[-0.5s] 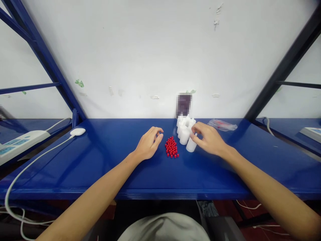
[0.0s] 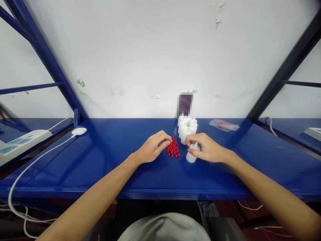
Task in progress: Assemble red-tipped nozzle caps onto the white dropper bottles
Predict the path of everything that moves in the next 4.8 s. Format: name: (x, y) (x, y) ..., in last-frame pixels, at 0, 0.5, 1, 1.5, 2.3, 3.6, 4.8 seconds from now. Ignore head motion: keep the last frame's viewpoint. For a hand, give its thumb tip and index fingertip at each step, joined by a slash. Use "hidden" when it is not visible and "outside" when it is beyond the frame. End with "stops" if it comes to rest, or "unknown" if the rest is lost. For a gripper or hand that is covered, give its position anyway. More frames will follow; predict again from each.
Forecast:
stack of white nozzle caps: (192, 153) (188, 162) (180, 144) (184, 140) stops
white nozzle cap: hidden hidden hidden (156, 130) (158, 139) (161, 144) (153, 138)
left hand: (169, 141)/(172, 143) (169, 147)/(172, 147) (181, 158)/(183, 137) (162, 134)/(161, 126) (164, 143)/(164, 141) (164, 148)/(162, 147) (163, 134)/(157, 142)
right hand: (189, 150)/(192, 149) (185, 165)/(182, 163) (180, 144)/(176, 139) (174, 141)/(171, 138) (174, 148)/(174, 148) (171, 141)/(168, 141) (172, 141)/(168, 139)

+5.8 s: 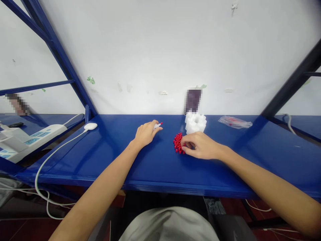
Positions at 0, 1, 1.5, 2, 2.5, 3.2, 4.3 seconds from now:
stack of white nozzle caps: hidden hidden hidden hidden hidden (198, 133) (193, 141)
small red tip: (161, 123) (152, 124) (148, 124) (150, 125) (153, 127) stops
left hand: (162, 127)/(158, 125) (156, 129)/(152, 129) (148, 129)/(150, 126) (154, 123)/(156, 124) (200, 139)/(206, 124) (183, 150)/(184, 148) (186, 140)/(189, 136)
right hand: (185, 148)/(185, 151) (183, 149)/(185, 152) (186, 154)/(184, 154) (180, 143)/(180, 145) (197, 120)/(185, 118) (199, 116)/(188, 132) (187, 132)/(188, 144)

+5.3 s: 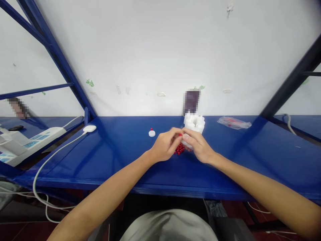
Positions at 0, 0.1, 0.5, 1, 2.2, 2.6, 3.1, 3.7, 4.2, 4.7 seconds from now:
white nozzle cap: (186, 138) (169, 129) (151, 129) hidden (149, 127) stops
white nozzle cap: hidden hidden hidden hidden hidden (185, 141) (186, 141) (149, 119) (150, 125) (149, 124)
small red tip: (180, 135) (170, 132) (150, 125) hidden (149, 123) (149, 123) (149, 123) hidden hidden hidden
small red tip: hidden hidden hidden hidden (182, 137) (180, 136) (160, 125) (146, 117) (148, 119) (149, 121)
left hand: (179, 137)/(181, 136) (164, 124)/(165, 125) (154, 127)/(151, 129) (166, 133)/(164, 134) (184, 139)/(182, 137) (183, 141)/(183, 139) (185, 143)/(187, 140) (149, 118)/(148, 119) (155, 124)/(155, 120) (175, 150)/(171, 149)
right hand: (182, 136)/(181, 142) (183, 134)/(182, 140) (183, 131)/(180, 138) (187, 130)/(185, 141) (184, 132)/(186, 146) (182, 135)/(186, 148) (183, 138)/(184, 148) (179, 137)/(179, 141) (179, 139)/(178, 141) (182, 136)/(180, 141)

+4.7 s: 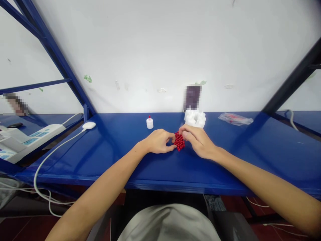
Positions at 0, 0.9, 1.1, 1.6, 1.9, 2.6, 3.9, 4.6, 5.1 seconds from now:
stack of white nozzle caps: hidden hidden hidden hidden hidden (194, 128) (192, 133) (189, 136) (190, 132)
white nozzle cap: hidden hidden (187, 138) (168, 127) (159, 122) (145, 114) (148, 117) stops
left hand: (175, 147)/(172, 145) (184, 139)/(186, 138) (184, 137)/(185, 136) (184, 139)/(184, 138) (183, 139)/(185, 138) (146, 110)/(145, 110) (171, 141)/(173, 139) (173, 135)/(173, 134) (181, 133)/(181, 130)
right hand: (182, 132)/(181, 137) (183, 135)/(180, 141) (183, 134)/(180, 139) (184, 136)/(178, 139) (184, 136)/(179, 137) (197, 124)/(194, 117) (194, 123)/(195, 125) (184, 129)/(184, 133) (182, 131)/(183, 135)

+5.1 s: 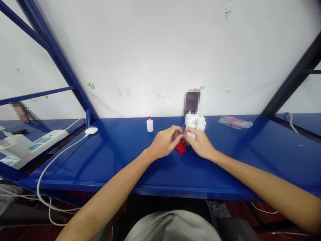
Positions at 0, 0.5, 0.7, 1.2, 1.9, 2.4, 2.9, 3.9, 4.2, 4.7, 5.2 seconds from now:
stack of white nozzle caps: (191, 137) (190, 138) (189, 140) (190, 140) (193, 139) (195, 138) (197, 140) (197, 138) (195, 136) (195, 136) (190, 137)
white nozzle cap: hidden (188, 137) (188, 139) (189, 139) (175, 126) (148, 116) (150, 118) stops
small red tip: (184, 133) (184, 134) (185, 136) (178, 130) (169, 122) (148, 111) (149, 113) stops
left hand: (182, 137)/(182, 135) (182, 137)/(182, 135) (184, 140)/(185, 137) (183, 140)/(185, 139) (171, 124)/(171, 124) (150, 114)/(150, 113) (150, 115)/(150, 114) (156, 122)/(158, 121) (181, 154)/(179, 153) (180, 156)/(182, 156) (184, 156)/(184, 156)
right hand: (183, 135)/(185, 139) (182, 136)/(183, 140) (182, 140)/(182, 143) (182, 141)/(183, 144) (181, 134)/(183, 141) (193, 130)/(190, 128) (191, 128)/(190, 133) (192, 122)/(190, 128) (188, 124)/(190, 127) (188, 125)/(188, 132) (184, 130)/(182, 129)

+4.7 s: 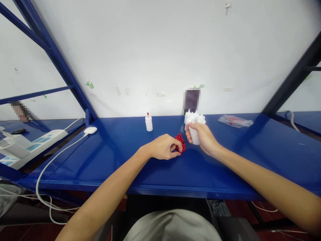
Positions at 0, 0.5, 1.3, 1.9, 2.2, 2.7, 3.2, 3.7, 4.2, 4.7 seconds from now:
stack of white nozzle caps: (194, 135) (189, 136) hidden hidden hidden hidden hidden hidden (189, 140) hidden
white nozzle cap: hidden hidden hidden hidden (180, 134) (171, 132) (163, 131) (156, 130) stops
white nozzle cap: hidden hidden hidden hidden hidden hidden hidden hidden (188, 139) (172, 130)
small red tip: hidden hidden hidden hidden (176, 129) (168, 127) (161, 126) (156, 126) stops
small red tip: hidden hidden hidden hidden hidden hidden hidden hidden (182, 133) (168, 126)
left hand: (179, 155)/(181, 155) (183, 155)/(184, 155) (183, 141)/(184, 138) (185, 142)/(188, 139) (177, 132)/(178, 130) (162, 129)/(162, 125) (166, 135)/(167, 135) (172, 149)/(175, 147) (182, 136)/(181, 133) (184, 142)/(186, 139)
right hand: (187, 124)/(187, 131) (183, 129)/(181, 128) (181, 135)/(185, 145) (182, 135)/(183, 145) (181, 134)/(184, 141) (180, 134)/(180, 139) (180, 135)/(183, 142) (182, 133)/(190, 144) (185, 131)/(188, 144) (181, 136)/(186, 147)

